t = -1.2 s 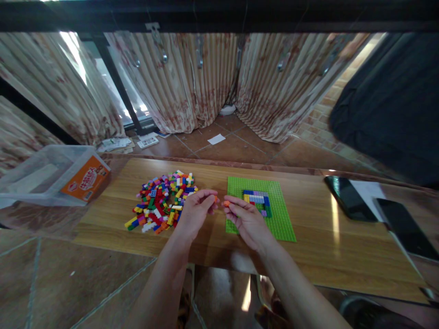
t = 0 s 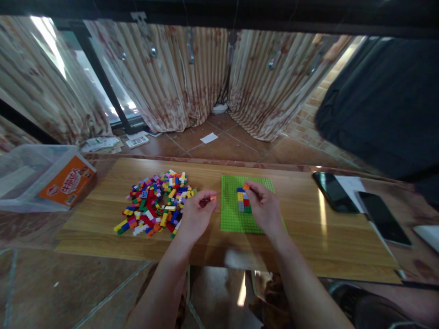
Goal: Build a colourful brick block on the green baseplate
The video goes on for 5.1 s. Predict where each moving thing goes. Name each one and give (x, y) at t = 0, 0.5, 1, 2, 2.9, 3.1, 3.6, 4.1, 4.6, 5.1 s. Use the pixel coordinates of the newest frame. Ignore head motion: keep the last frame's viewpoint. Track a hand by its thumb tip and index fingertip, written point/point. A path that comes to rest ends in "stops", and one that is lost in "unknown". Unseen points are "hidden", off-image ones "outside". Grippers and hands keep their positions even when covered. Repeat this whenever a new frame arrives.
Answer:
small orange brick: (246, 187) (258, 200) (251, 203) stops
small orange brick: (213, 197) (239, 203) (240, 203) (240, 203) (251, 200) (261, 198) (256, 200) stops
left hand: (217, 202)/(218, 195) (240, 205)/(242, 203) (241, 205)/(243, 204) (241, 206)/(245, 205) (248, 203)/(250, 196) (243, 204)/(248, 197) (245, 210)/(249, 202) (245, 210)/(250, 202) (245, 211)/(251, 201) (245, 214)/(250, 204)
right hand: (247, 189)/(244, 183) (262, 201)/(256, 201) (254, 204)/(249, 205) (260, 199)/(254, 199) (256, 203)/(249, 200) (262, 200)/(259, 198) (259, 203)/(255, 199) (258, 202)/(256, 198) (257, 201)/(254, 199) (257, 202)/(256, 202)

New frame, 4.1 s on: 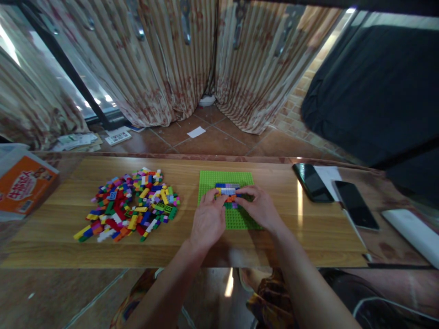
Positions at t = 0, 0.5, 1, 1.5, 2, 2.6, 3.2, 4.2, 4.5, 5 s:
small orange brick: (233, 196) (233, 196) (233, 198) (201, 205) (179, 208) (179, 209) (179, 209) hidden hidden hidden
small lime green brick: hidden hidden hidden hidden hidden hidden (162, 195) (237, 197) stops
left hand: (222, 207)/(228, 198) (222, 208)/(229, 197) (222, 211)/(227, 200) (173, 190)/(179, 182) (158, 212)/(162, 204) (154, 210)/(160, 203) (166, 199)/(168, 204) (202, 199)/(205, 198) stops
right hand: (236, 198)/(234, 194) (234, 197)/(233, 195) (234, 198)/(235, 198) (201, 207)/(200, 204) (182, 211)/(177, 206) (184, 207)/(179, 205) (189, 205)/(183, 203) (237, 202)/(235, 195) stops

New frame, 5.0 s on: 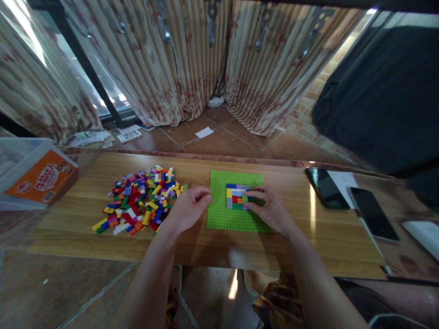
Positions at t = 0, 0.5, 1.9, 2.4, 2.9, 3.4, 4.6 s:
right hand: (245, 202)/(243, 196) (245, 203)/(243, 195) (247, 196)/(244, 196) (245, 201)/(245, 196) (245, 202)/(245, 191) (244, 200)/(240, 197) (248, 194)/(245, 192)

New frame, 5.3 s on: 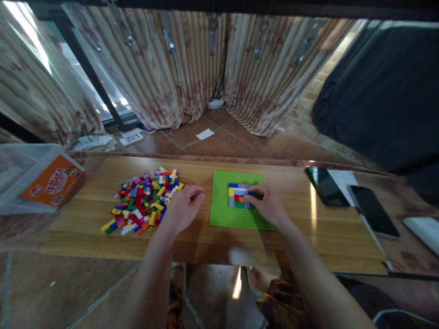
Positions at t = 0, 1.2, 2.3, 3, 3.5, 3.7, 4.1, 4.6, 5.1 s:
small orange brick: hidden (201, 201) (209, 195) (208, 195) (198, 198) (195, 200) stops
left hand: (203, 196)/(206, 194) (199, 195)/(201, 194) (207, 197)/(212, 190) (208, 199)/(213, 191) (200, 200)/(205, 198) (195, 203)/(198, 204) (160, 195)/(167, 191) (170, 198)/(175, 188) (180, 195)/(184, 187)
right hand: (245, 195)/(246, 194) (248, 196)/(249, 193) (252, 186)/(247, 187) (243, 197)/(244, 201) (245, 193)/(245, 196) (241, 193)/(241, 195) stops

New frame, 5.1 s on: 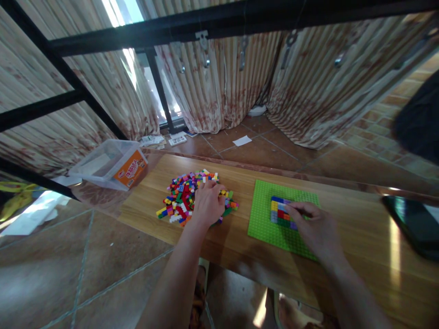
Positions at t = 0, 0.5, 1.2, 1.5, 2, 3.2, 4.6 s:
small yellow brick: hidden hidden (278, 204) (291, 211) (306, 206) (286, 210) (286, 211)
left hand: (221, 197)/(225, 189) (223, 195)/(226, 193) (279, 211)/(279, 206) (293, 212)/(294, 208) (274, 198)/(276, 194) (275, 215)/(282, 208) (275, 219)/(284, 208)
right hand: (287, 206)/(286, 208) (290, 207)/(289, 210) (299, 211)/(294, 210) (296, 214)/(288, 214) (312, 208)/(306, 209) (290, 211)/(287, 210) (291, 210)/(287, 210)

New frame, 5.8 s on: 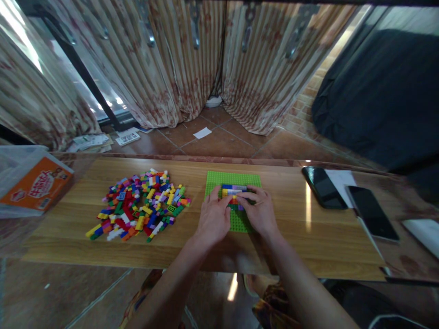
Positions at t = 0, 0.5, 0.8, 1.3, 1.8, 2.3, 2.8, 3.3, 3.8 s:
left hand: (227, 208)/(232, 197) (228, 210)/(232, 197) (228, 209)/(233, 196) (226, 211)/(234, 198) (227, 211)/(234, 198) (229, 211)/(234, 199) (212, 202)/(216, 185) (165, 188)/(172, 175) (133, 186)/(138, 177)
right hand: (238, 196)/(236, 195) (239, 196)/(236, 196) (239, 197)/(237, 195) (247, 201)/(236, 199) (244, 203)/(234, 201) (244, 202)/(235, 203) (252, 192)/(248, 185) (235, 198)/(234, 189) (228, 208)/(228, 199)

